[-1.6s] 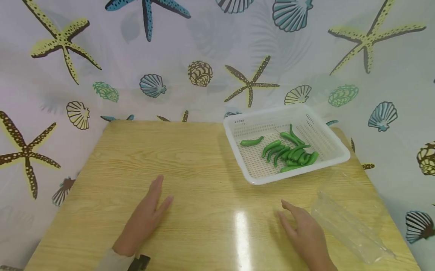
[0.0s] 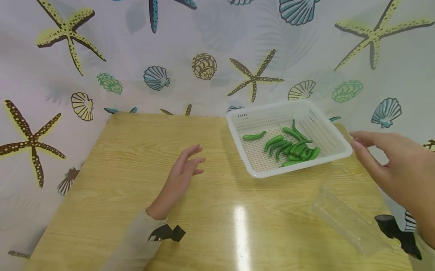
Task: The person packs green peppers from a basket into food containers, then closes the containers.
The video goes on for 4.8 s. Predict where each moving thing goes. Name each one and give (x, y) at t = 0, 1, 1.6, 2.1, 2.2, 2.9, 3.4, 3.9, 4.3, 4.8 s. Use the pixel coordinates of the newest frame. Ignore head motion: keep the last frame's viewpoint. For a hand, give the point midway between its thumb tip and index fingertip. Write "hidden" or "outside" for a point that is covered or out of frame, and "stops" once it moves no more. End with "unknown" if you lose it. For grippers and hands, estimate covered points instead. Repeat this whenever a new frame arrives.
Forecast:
white plastic basket: (288, 139) (288, 139) (288, 139) (287, 138) (287, 138) (279, 137) (266, 134) (256, 133) (248, 133) (238, 132)
left hand: (202, 151) (232, 148) (244, 151) (243, 147) (244, 146) (236, 143) (221, 138) (211, 134) (202, 133) (190, 132)
right hand: (347, 138) (335, 124) (326, 128) (323, 126) (325, 126) (321, 126) (311, 127) (303, 128) (294, 133) (282, 134)

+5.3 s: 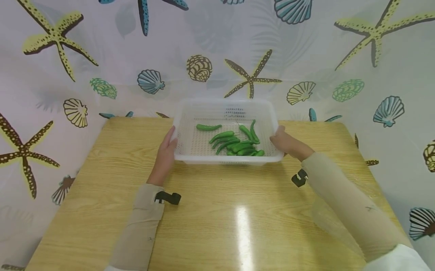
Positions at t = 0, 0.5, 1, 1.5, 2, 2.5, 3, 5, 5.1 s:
left hand: (179, 131) (177, 128) (177, 126) (177, 125) (178, 124) (176, 126) (175, 124) (296, 184) (296, 182)
right hand: (273, 132) (271, 129) (272, 128) (271, 126) (273, 125) (269, 126) (278, 118) unknown

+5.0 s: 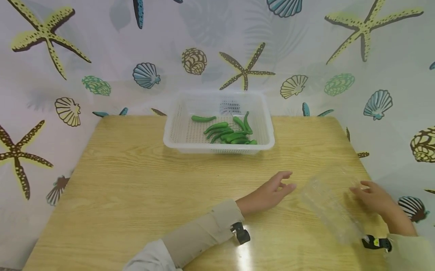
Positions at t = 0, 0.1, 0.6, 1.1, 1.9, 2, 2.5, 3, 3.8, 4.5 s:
clear plastic clamshell container: hidden (335, 206) (320, 210) (316, 211) (307, 211) (306, 211) (298, 210) (284, 212) (263, 216) (244, 214)
left hand: (291, 176) (291, 175) (292, 182) (288, 189) (280, 185) (279, 184) (276, 182) (265, 185) (246, 189) (228, 188)

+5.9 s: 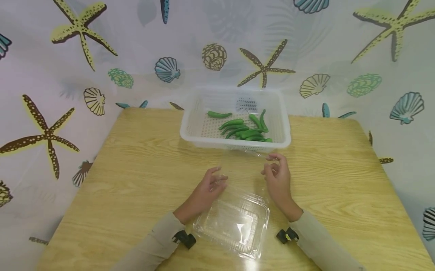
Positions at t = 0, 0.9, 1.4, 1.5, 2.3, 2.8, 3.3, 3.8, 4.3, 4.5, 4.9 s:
clear plastic clamshell container: (239, 203) (231, 202) (225, 196) (224, 194) (220, 186) stops
left hand: (224, 173) (215, 176) (210, 172) (208, 171) (204, 166) (203, 167) unknown
right hand: (267, 158) (257, 155) (250, 148) (250, 147) (258, 130) (253, 129) (250, 130) stops

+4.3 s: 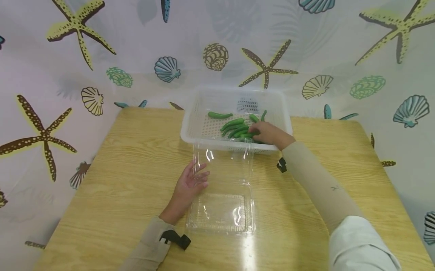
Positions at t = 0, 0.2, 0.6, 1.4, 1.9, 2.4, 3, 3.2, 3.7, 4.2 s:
pair of green peppers: (250, 135) (250, 135) (248, 132) (250, 125) (249, 123) (248, 121) (249, 116) (250, 114) (257, 111) (260, 113)
right hand: (250, 135) (251, 135) (250, 133) (250, 127) (250, 126) (250, 123) (252, 115) (253, 114) (259, 111) (264, 115)

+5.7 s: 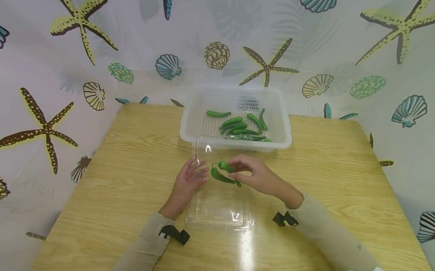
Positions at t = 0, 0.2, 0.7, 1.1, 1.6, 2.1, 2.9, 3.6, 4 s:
pair of green peppers: (225, 172) (221, 181) (219, 188) (216, 192) (212, 195) (212, 194) (212, 196) (215, 193) (215, 194)
right hand: (230, 170) (227, 179) (224, 186) (221, 188) (218, 191) (219, 190) (220, 188) stops

